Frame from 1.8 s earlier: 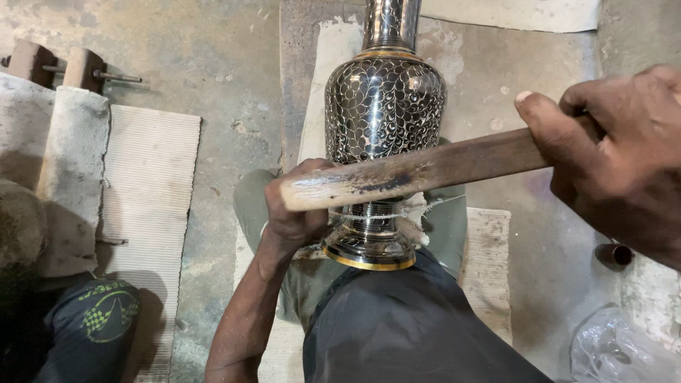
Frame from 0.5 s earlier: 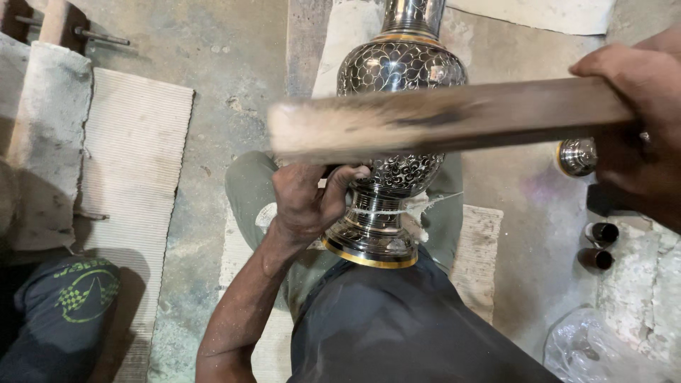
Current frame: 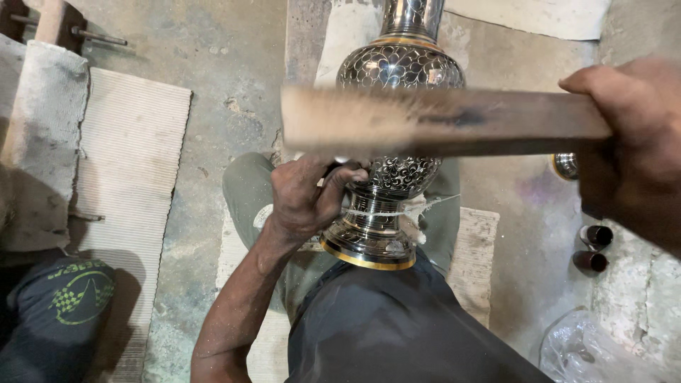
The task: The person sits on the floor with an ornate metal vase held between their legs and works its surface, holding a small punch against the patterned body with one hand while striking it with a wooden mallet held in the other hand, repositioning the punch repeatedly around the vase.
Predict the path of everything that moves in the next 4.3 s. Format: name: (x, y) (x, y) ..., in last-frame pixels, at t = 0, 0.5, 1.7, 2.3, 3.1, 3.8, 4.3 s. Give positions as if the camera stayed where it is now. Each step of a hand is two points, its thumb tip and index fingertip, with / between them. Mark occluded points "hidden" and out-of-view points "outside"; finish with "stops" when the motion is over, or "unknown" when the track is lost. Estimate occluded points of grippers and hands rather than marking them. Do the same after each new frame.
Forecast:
wooden mallet stick: (452, 121) (432, 99) (539, 37) outside (503, 25) (561, 4) (515, 39)
small metal punch: (345, 167) (341, 153) (375, 84) (395, 88) (396, 88) (400, 92) (397, 97)
left hand: (355, 169)/(354, 157) (349, 159)/(347, 138) (383, 114)/(383, 65) (396, 120)/(393, 62) (399, 118)/(402, 64) (396, 126)/(401, 64) (396, 130)/(400, 75)
right hand: (569, 125)/(566, 97) (548, 116)/(543, 94) (570, 94)/(592, 58) (574, 51)/(592, 1) (582, 67)/(582, 25) (609, 76)/(611, 17) (610, 63)/(612, 15)

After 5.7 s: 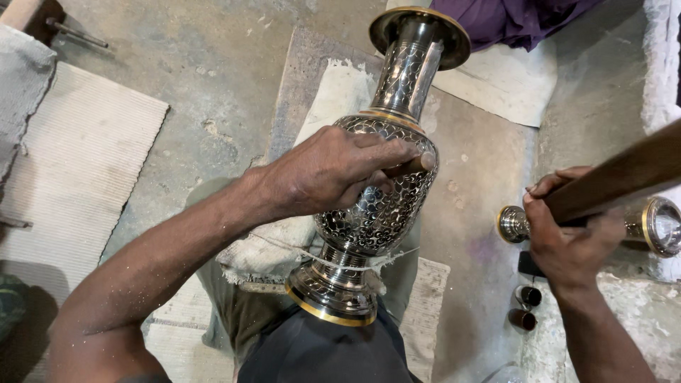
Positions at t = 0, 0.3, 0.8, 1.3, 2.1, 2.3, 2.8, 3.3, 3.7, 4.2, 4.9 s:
wooden mallet stick: (617, 179) (500, 175) (537, 169) (497, 182) (496, 166) (560, 187) (534, 193) (499, 196) (500, 206) (561, 217) (503, 212)
small metal punch: (409, 166) (404, 170) (413, 169) (406, 173) (401, 162) (412, 168) (429, 182) (427, 185) (431, 187) (430, 192) (430, 196)
left hand: (379, 175)/(418, 153) (385, 173)/(426, 156) (376, 173)/(425, 163) (372, 167)/(426, 162) (377, 173)/(414, 145) (392, 171)/(429, 162) (390, 174)/(429, 174) (387, 166)/(450, 166) (396, 179)/(437, 173) (401, 184)/(436, 173) (386, 178)/(444, 177)
right hand: (539, 186)/(563, 174) (547, 198)/(550, 175) (534, 193)/(554, 180) (535, 202)/(553, 181) (545, 199)/(556, 180) (542, 209)/(561, 194) (519, 218)/(548, 210) (515, 215)/(527, 193) (509, 226)/(522, 201) (509, 216)/(544, 196) (522, 228)/(535, 206)

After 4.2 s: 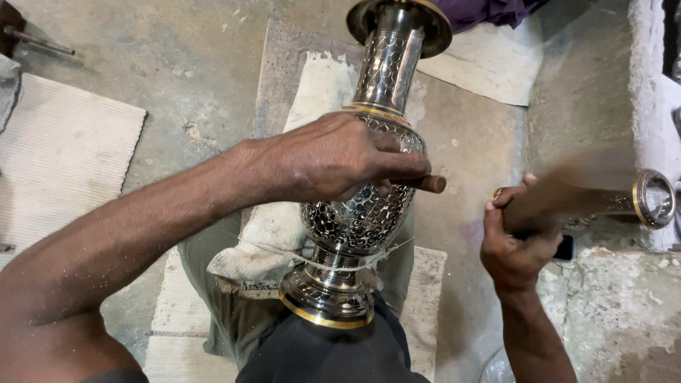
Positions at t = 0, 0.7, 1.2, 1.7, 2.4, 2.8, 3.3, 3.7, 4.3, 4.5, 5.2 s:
wooden mallet stick: (553, 197) (496, 196) (611, 222) (543, 223) (524, 237) (494, 220) (544, 230) (542, 254) (539, 171) (568, 160) (479, 153)
small metal punch: (421, 182) (421, 186) (416, 181) (435, 196) (434, 197) (433, 197) (433, 203) (425, 198) (410, 149) (408, 145) (402, 144)
left hand: (391, 176)/(426, 162) (375, 171)/(434, 166) (366, 171)/(422, 163) (408, 195)/(441, 183) (407, 197)/(447, 182) (411, 194)/(441, 183) (407, 189)/(434, 185) (393, 189)/(427, 180) (394, 173)/(426, 137) (402, 164)/(423, 135) (381, 156)/(420, 131)
right hand: (502, 199)/(535, 177) (515, 210)/(527, 188) (528, 212)/(566, 192) (489, 234)/(509, 233) (494, 235)/(508, 237) (487, 234)/(499, 228) (487, 222)/(499, 223) (490, 225)/(506, 222) (488, 222)/(504, 201) (498, 202)/(522, 186) (492, 190)/(505, 166)

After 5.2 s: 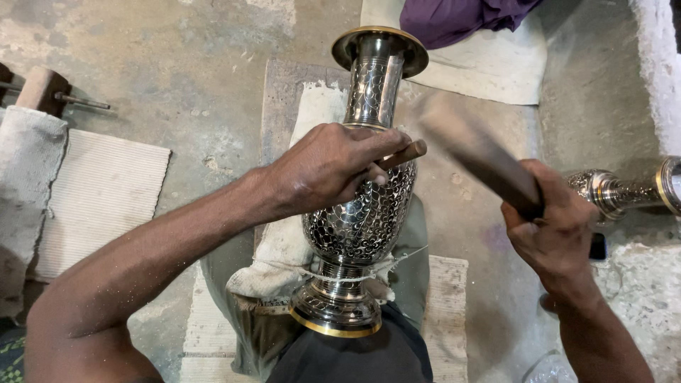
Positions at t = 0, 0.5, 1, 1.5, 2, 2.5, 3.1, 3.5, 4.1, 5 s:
wooden mallet stick: (484, 157) (548, 139) (470, 163) (475, 174) (556, 131) (463, 163) (455, 167) (454, 165) (449, 168) (360, 128)
small metal punch: (401, 156) (400, 160) (397, 164) (378, 130) (402, 162) (396, 162) (392, 167) (392, 168) (355, 141) (335, 166)
left hand: (383, 170)/(417, 142) (383, 177)/(415, 149) (386, 180)/(405, 156) (373, 158)/(381, 125) (386, 171)/(414, 146) (381, 176)/(410, 149) (379, 179)/(411, 159) (376, 185)/(402, 161) (358, 150)/(363, 145) (346, 169)/(343, 158)
right hand: (501, 193)/(511, 167) (490, 195)/(504, 189) (502, 189)/(511, 167) (508, 188)/(533, 170) (513, 191)/(532, 186) (487, 189)/(495, 179) (492, 187)/(502, 170) (491, 191)/(504, 171) (484, 197)/(494, 173) (473, 129)/(479, 110)

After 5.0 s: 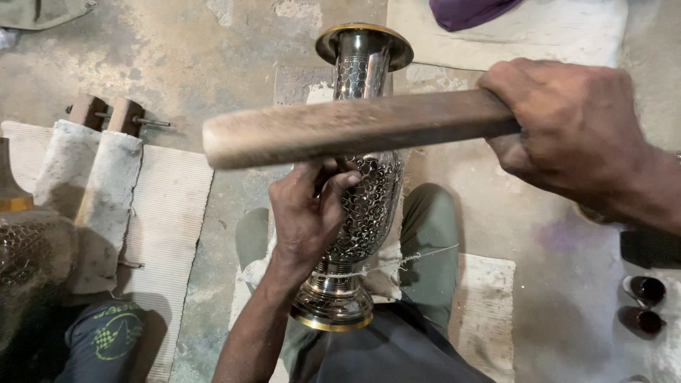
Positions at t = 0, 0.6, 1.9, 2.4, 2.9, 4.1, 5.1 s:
wooden mallet stick: (367, 126) (345, 105) (347, 126) (351, 96) (341, 69) (331, 78) (349, 108)
small metal punch: (343, 165) (331, 159) (333, 164) (317, 150) (319, 150) (324, 152) (314, 167)
left hand: (355, 168)/(349, 157) (347, 171)/(331, 147) (346, 174)/(340, 164) (337, 167)/(322, 135) (340, 167)/(322, 133) (336, 174)/(325, 139) (338, 183)/(322, 160)
right hand: (491, 116)/(495, 94) (474, 112)/(456, 79) (470, 94)/(469, 87) (494, 94)/(480, 62) (474, 107)/(463, 77) (467, 118)/(443, 77) (492, 96)/(483, 68)

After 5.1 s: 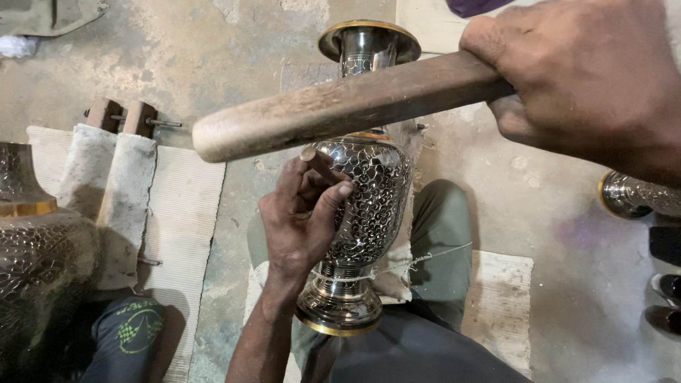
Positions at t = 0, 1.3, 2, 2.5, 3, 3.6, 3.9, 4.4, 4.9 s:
wooden mallet stick: (356, 105) (345, 120) (313, 100) (326, 86) (385, 114) (399, 124) (379, 126) (392, 135) (379, 104)
small metal punch: (321, 167) (327, 166) (323, 160) (308, 165) (336, 172) (331, 174) (328, 171) (334, 176) (330, 166)
left hand: (346, 182)/(330, 159) (343, 177)/(329, 151) (340, 178)/(331, 154) (333, 171)/(315, 149) (353, 181)/(326, 150) (352, 178)/(333, 156) (349, 177)/(331, 152) (349, 177)/(328, 150) (349, 179)/(317, 145)
right hand: (507, 89)/(497, 60) (472, 105)/(447, 74) (461, 117)/(430, 75) (475, 106)/(467, 73) (512, 136)/(508, 101) (556, 112)/(535, 84) (533, 121)/(512, 73) (509, 102)/(495, 71) (513, 118)/(487, 62)

